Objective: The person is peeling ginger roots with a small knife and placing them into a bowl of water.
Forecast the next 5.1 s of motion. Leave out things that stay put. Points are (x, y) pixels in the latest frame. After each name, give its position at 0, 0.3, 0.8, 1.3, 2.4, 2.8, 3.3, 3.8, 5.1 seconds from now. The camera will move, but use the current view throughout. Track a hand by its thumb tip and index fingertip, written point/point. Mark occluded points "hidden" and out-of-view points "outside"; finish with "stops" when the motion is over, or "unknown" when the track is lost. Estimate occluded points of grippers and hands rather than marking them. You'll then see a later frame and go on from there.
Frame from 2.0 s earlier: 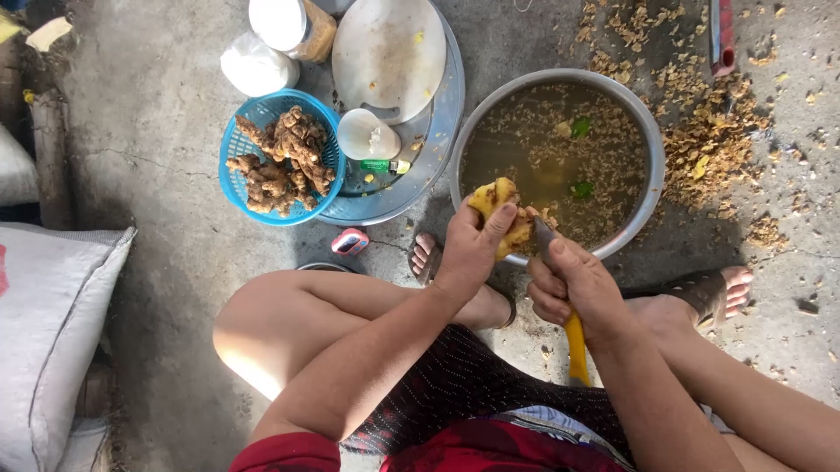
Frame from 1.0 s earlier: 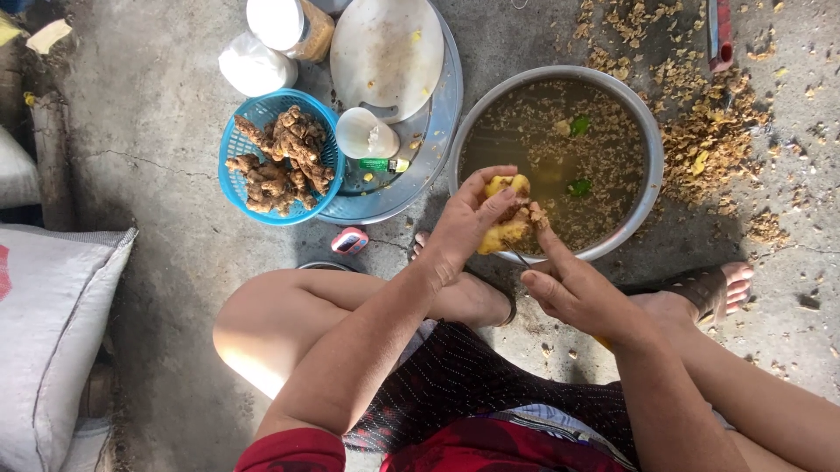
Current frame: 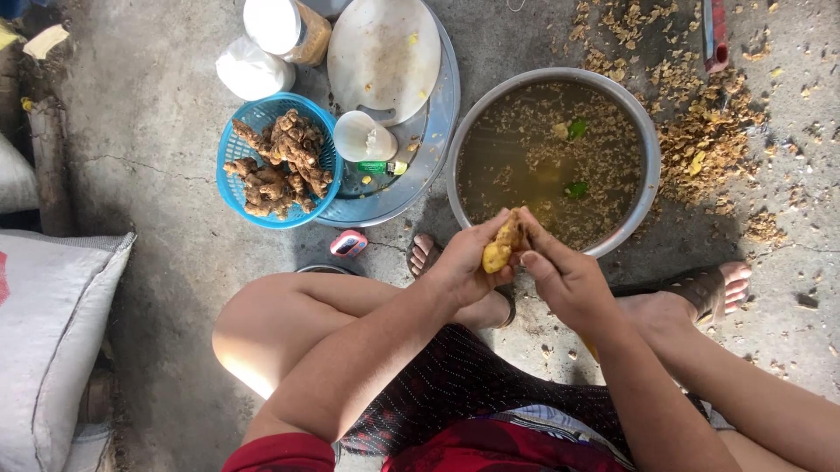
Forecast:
partly peeled ginger root: (503, 241) (502, 224) (506, 232) (486, 230) (479, 212) (494, 211) (514, 222) (504, 214) (507, 221)
small knife with yellow handle: (558, 304) (547, 293) (530, 275) (526, 272) (552, 319) (557, 317) (573, 307) (561, 312) (569, 307)
left hand: (503, 210)/(512, 229) (495, 191)/(513, 205) (508, 201)/(523, 212) (490, 205)/(484, 212) (477, 187)/(459, 189) (497, 200)/(466, 184) (520, 230)/(498, 211) (512, 227)/(495, 196) (507, 222)/(503, 201)
right hand: (530, 259)/(524, 214) (530, 276)/(529, 208) (520, 284)/(519, 218) (515, 281)/(509, 237) (530, 257)/(515, 226) (537, 246)/(518, 210) (556, 237)/(546, 210) (540, 249)/(527, 207) (546, 251)/(533, 211)

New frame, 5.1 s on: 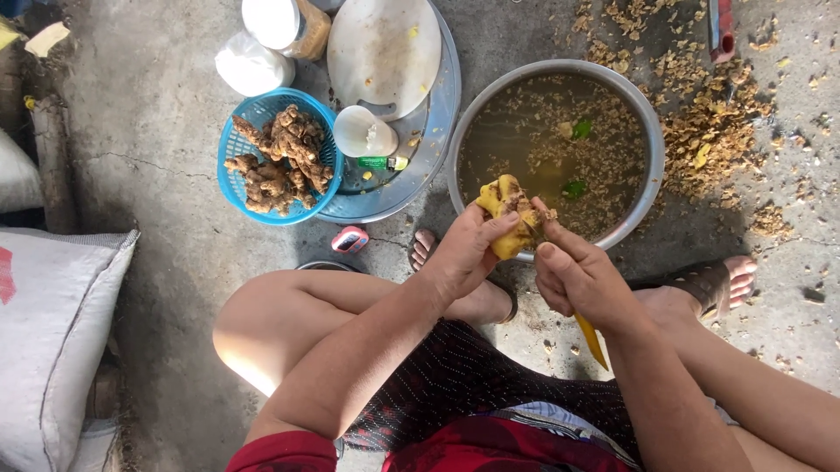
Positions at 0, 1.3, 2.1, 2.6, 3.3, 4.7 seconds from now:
partly peeled ginger root: (509, 215) (503, 218) (502, 221) (505, 232) (506, 229) (515, 233)
small knife with yellow handle: (572, 302) (540, 266) (538, 267) (545, 257) (539, 259) (552, 260)
left hand: (510, 216)/(505, 195) (514, 211)/(510, 202) (509, 213)/(505, 206) (515, 231)/(511, 221) (512, 225)/(509, 217) (532, 245)/(512, 216)
right hand: (549, 245)/(536, 204) (522, 270)/(537, 204) (520, 272)/(532, 209) (522, 267)/(538, 229) (523, 267)/(535, 227) (536, 253)/(545, 232)

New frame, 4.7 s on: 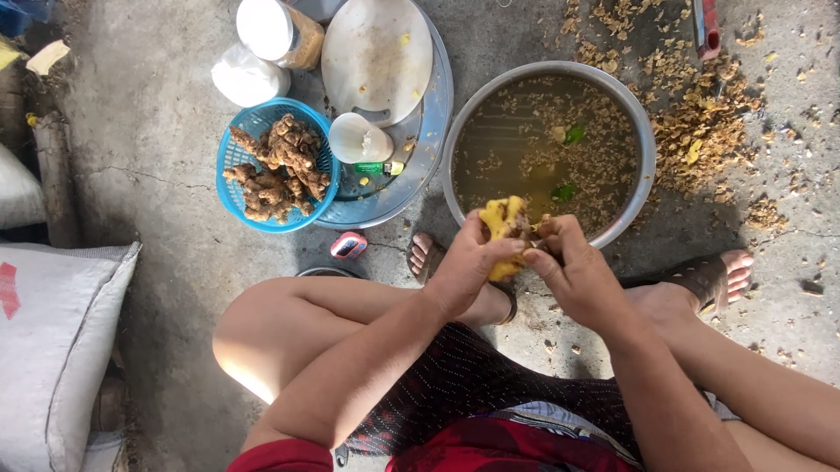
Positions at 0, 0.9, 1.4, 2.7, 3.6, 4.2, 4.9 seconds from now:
small knife with yellow handle: (543, 260) (527, 260) (528, 257) (530, 257) (537, 253) (525, 257) (509, 262)
left hand: (523, 245)/(504, 217) (497, 217)/(497, 224) (497, 216)/(496, 222) (502, 232)/(500, 223) (494, 217)/(494, 210) (510, 230)/(507, 224) (486, 198)/(509, 216)
right hand: (528, 253)/(536, 232) (511, 270)/(520, 220) (514, 268)/(521, 218) (518, 267)/(523, 231) (529, 258)/(522, 221) (529, 245)/(522, 228) (499, 283)/(507, 196)

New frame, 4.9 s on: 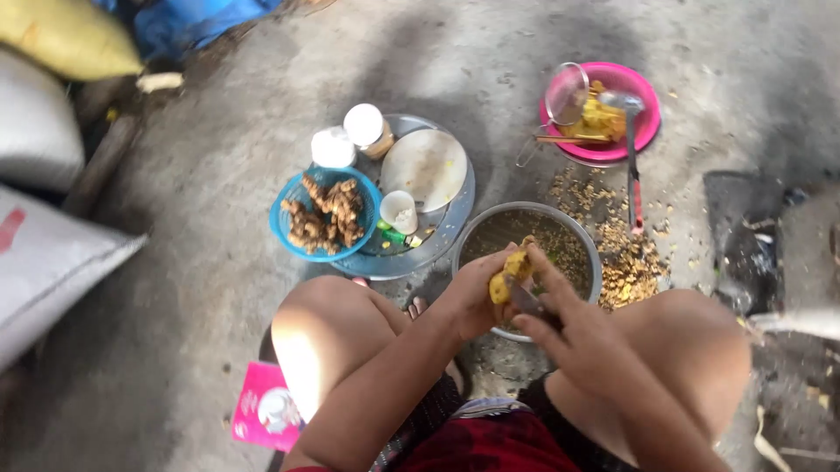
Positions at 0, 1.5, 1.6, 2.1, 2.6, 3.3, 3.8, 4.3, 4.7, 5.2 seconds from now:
partly peeled ginger root: (512, 273) (501, 254) (501, 255) (508, 262) (511, 260) (513, 260) (511, 254) (510, 257) (530, 268) (516, 240)
small knife with yellow handle: (530, 304) (525, 282) (524, 282) (531, 279) (533, 280) (540, 275) (539, 270) (537, 266) (581, 308) (564, 296)
left hand: (511, 244)/(529, 263) (501, 229)/(502, 232) (500, 229)/(502, 230) (509, 245)/(509, 234) (508, 247)/(508, 229) (515, 243)/(514, 233) (511, 241)/(506, 225) (507, 234)/(514, 236) (538, 254)/(531, 246) (527, 241)/(497, 222)
right hand: (520, 322)/(533, 245) (521, 293)/(525, 238) (520, 293)/(525, 240) (524, 290)/(523, 253) (528, 287)/(523, 254) (521, 279)/(525, 261) (529, 279)/(529, 248) (533, 274)/(529, 250) (555, 246)/(546, 238) (558, 258)/(546, 260)

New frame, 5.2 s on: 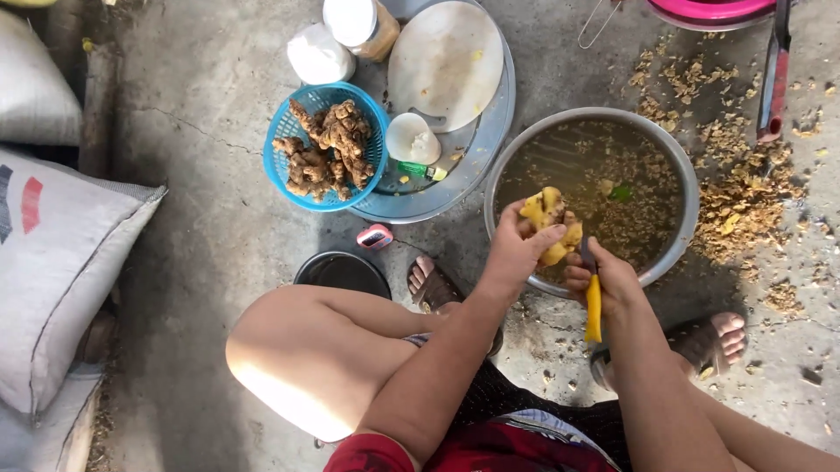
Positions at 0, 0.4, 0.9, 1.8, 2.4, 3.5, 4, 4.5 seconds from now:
partly peeled ginger root: (550, 223) (534, 211) (537, 204) (535, 208) (534, 209) (542, 230) (541, 227) (547, 232)
small knife with yellow handle: (592, 286) (588, 287) (585, 299) (595, 296) (591, 293) (596, 298) (563, 261) (566, 260)
left hand: (562, 226)/(531, 201) (536, 218)/(528, 199) (536, 229)/(525, 198) (525, 233)/(513, 200) (523, 211)/(523, 200) (528, 227)/(535, 238) (525, 222)/(534, 236) (533, 226)/(541, 239)
right hand: (590, 245)/(577, 246) (597, 235)/(591, 248) (563, 247)/(575, 202) (585, 240)/(567, 211) (579, 246)/(577, 202) (577, 261)/(564, 215) (548, 269)/(559, 211) (549, 270)/(560, 212)

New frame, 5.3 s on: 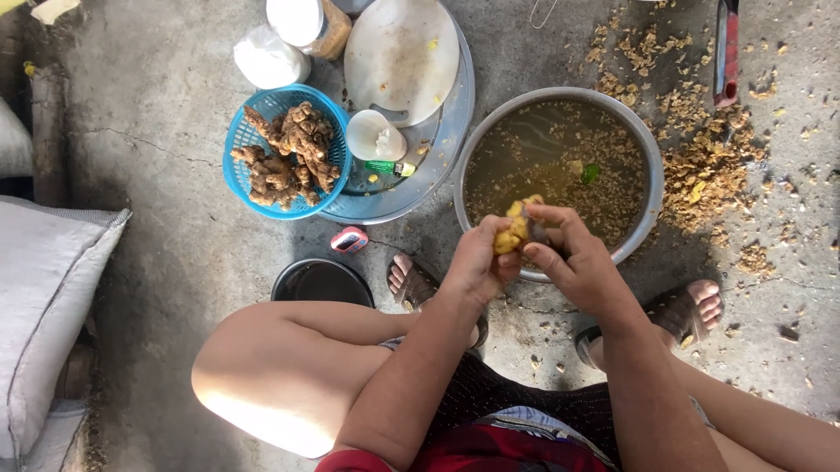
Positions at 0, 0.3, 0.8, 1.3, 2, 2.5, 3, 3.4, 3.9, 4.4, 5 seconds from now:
partly peeled ginger root: (517, 227) (509, 207) (506, 208) (510, 194) (512, 195) (512, 195) (510, 195) (506, 199) (507, 202) (496, 203) (499, 197)
small knife with yellow handle: (543, 241) (531, 244) (539, 234) (560, 285) (551, 289) (552, 289) (557, 291) (566, 286) (560, 286) (561, 282) (558, 295)
left hand: (505, 220)/(510, 232) (502, 209)/(501, 206) (499, 210)/(488, 199) (508, 220)/(495, 185) (499, 215)/(496, 183) (496, 217)/(497, 184) (497, 214)/(494, 192) (490, 215)/(490, 193) (486, 215)/(491, 194) (483, 211)/(479, 196) (514, 202)/(486, 188)
right hand: (526, 248)/(526, 210) (523, 257)/(532, 197) (530, 249)/(532, 208) (542, 235)/(537, 188) (535, 238)/(538, 189) (533, 239)/(533, 194) (538, 235)/(535, 192) (550, 231)/(533, 205) (540, 233)/(522, 207) (553, 235)/(553, 225) (532, 247)/(514, 211)

